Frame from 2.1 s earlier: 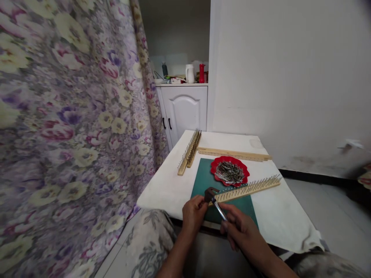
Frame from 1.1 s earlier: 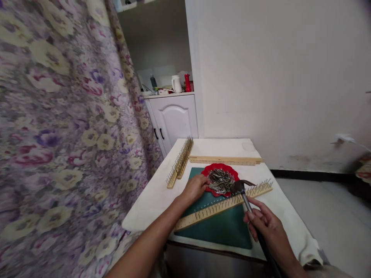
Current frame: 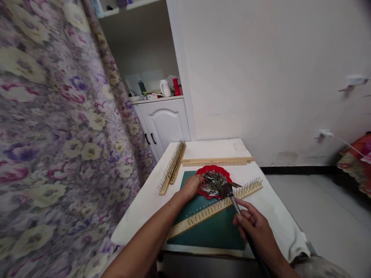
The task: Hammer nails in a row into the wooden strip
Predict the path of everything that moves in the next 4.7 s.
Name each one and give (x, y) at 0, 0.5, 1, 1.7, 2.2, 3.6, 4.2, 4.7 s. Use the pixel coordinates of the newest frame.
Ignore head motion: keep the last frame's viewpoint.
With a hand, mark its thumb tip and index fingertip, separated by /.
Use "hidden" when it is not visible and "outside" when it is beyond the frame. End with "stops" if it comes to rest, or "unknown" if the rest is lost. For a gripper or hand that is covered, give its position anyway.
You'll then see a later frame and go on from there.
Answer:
claw hammer: (237, 208) (238, 211) (236, 216) (232, 221) (231, 222) (193, 237) (203, 231) (238, 207)
steel nail: hidden (214, 204) (224, 226) (183, 226) (185, 224) (186, 225) (185, 224) hidden
left hand: (201, 186)/(203, 188) (209, 204)/(213, 206) (224, 229)/(221, 223) (183, 227)/(184, 229) (184, 223)/(185, 227) (184, 224)/(186, 228) (183, 225)/(186, 225) (189, 197)/(192, 198)
right hand: (236, 212)/(234, 199) (232, 216)/(234, 197) (231, 222)/(233, 202) (229, 228)/(229, 208) (229, 229)/(229, 210) (192, 249)/(189, 229) (202, 239)/(200, 221) (236, 211)/(235, 196)

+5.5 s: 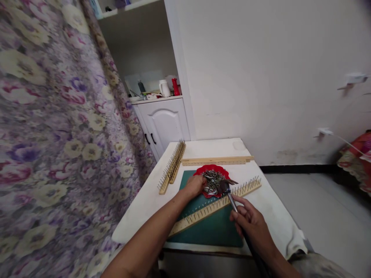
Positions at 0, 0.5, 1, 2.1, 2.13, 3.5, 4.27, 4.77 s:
claw hammer: (234, 206) (235, 208) (236, 215) (231, 217) (231, 217) (195, 239) (234, 207) (238, 203)
steel nail: hidden hidden (173, 220) (185, 223) (185, 223) (186, 227) hidden hidden
left hand: (205, 185)/(204, 189) (193, 183)/(195, 185) (172, 218)/(171, 222) (184, 224)/(185, 225) (184, 225)/(185, 225) (184, 228)/(187, 230) (175, 218)/(180, 217) (205, 188)/(206, 191)
right hand: (233, 210)/(231, 197) (233, 211)/(231, 197) (233, 214)/(231, 199) (229, 219)/(227, 203) (229, 219)/(227, 203) (195, 250)/(190, 231) (233, 212)/(232, 197) (237, 206)/(236, 193)

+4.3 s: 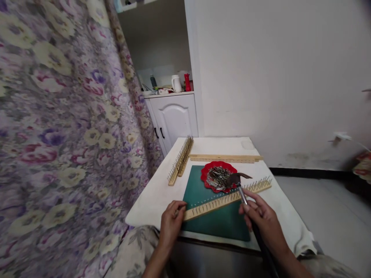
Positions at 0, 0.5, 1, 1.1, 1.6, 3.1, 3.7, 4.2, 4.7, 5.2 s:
claw hammer: (245, 201) (248, 197) (247, 197) (247, 198) (247, 198) (240, 209) (237, 211) (236, 211) (202, 223) (197, 224)
steel nail: hidden hidden hidden hidden hidden (207, 227) (188, 213) stops
left hand: (185, 207)/(188, 206) (213, 182)/(214, 185) (215, 178)/(212, 182) (215, 179)/(213, 182) (212, 177)/(212, 180) (204, 222)/(204, 224) (187, 211)/(189, 214) stops
right hand: (244, 205)/(242, 191) (248, 199)/(246, 188) (247, 199)/(245, 189) (247, 199)/(244, 189) (246, 199)/(244, 187) (238, 213)/(238, 197) (234, 216)/(234, 200) (234, 216)/(233, 200) (203, 232)/(199, 215) (196, 233)/(194, 216)

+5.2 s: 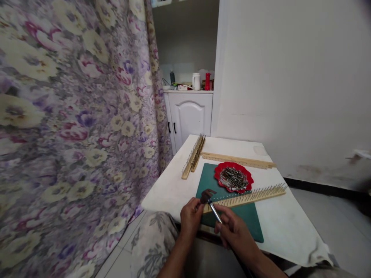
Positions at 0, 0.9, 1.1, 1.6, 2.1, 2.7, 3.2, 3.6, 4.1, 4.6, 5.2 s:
claw hammer: (216, 215) (222, 211) (238, 204) (265, 199) (263, 197) (262, 199) (261, 203) (256, 206) (255, 209) stops
steel nail: hidden hidden hidden hidden hidden hidden (251, 204) (249, 215) (219, 215) (205, 207) (205, 207)
left hand: (202, 205)/(204, 207) (202, 204)/(204, 206) (202, 205)/(204, 205) (213, 184)/(216, 185) (228, 178)/(226, 180) (227, 178)/(228, 180) (245, 204)/(249, 207) (248, 215)/(245, 214) (220, 215)/(220, 215) (203, 208)/(205, 211) (204, 208)/(205, 212)
right hand: (216, 223)/(212, 207) (223, 218)/(219, 204) (238, 210)/(235, 196) (264, 199)/(261, 189) (263, 200)/(258, 189) (261, 200)/(258, 189) (257, 203)/(256, 190) (253, 210)/(252, 195) (253, 213)/(251, 199) stops

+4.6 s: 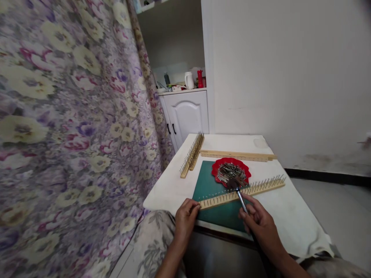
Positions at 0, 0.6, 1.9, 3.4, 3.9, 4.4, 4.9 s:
claw hammer: (243, 205) (243, 204) (208, 216) (253, 194) (253, 191) (252, 191) (255, 193)
left hand: (198, 205)/(201, 208) (199, 205)/(201, 209) (198, 207)/(200, 212) (194, 194)/(197, 195) (223, 177)/(223, 179) (227, 176)/(221, 177) (223, 175)/(223, 178)
right hand: (241, 210)/(241, 195) (242, 209)/(241, 195) (208, 225)/(205, 209) (251, 196)/(250, 184) stops

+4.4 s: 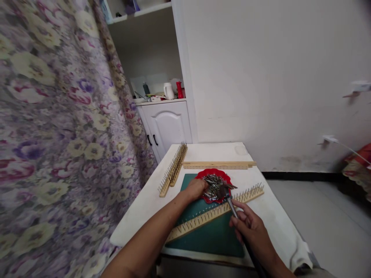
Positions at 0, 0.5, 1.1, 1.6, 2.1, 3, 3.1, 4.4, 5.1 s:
claw hammer: (233, 210) (236, 213) (232, 221) (229, 227) (227, 229) (186, 242) (182, 243) (205, 235) (183, 246)
steel nail: hidden (205, 193) (223, 231) (179, 235) stops
left hand: (210, 192)/(203, 194) (204, 194)/(204, 197) (219, 235)/(223, 239) (178, 238)/(180, 240) (174, 230)/(176, 234) stops
right hand: (232, 216)/(231, 201) (231, 215)/(232, 199) (227, 228)/(228, 207) (225, 236)/(227, 213) (222, 236)/(225, 214) (184, 255)/(183, 232) (181, 257)/(179, 234) (203, 245)/(203, 224) (183, 260)/(180, 237)

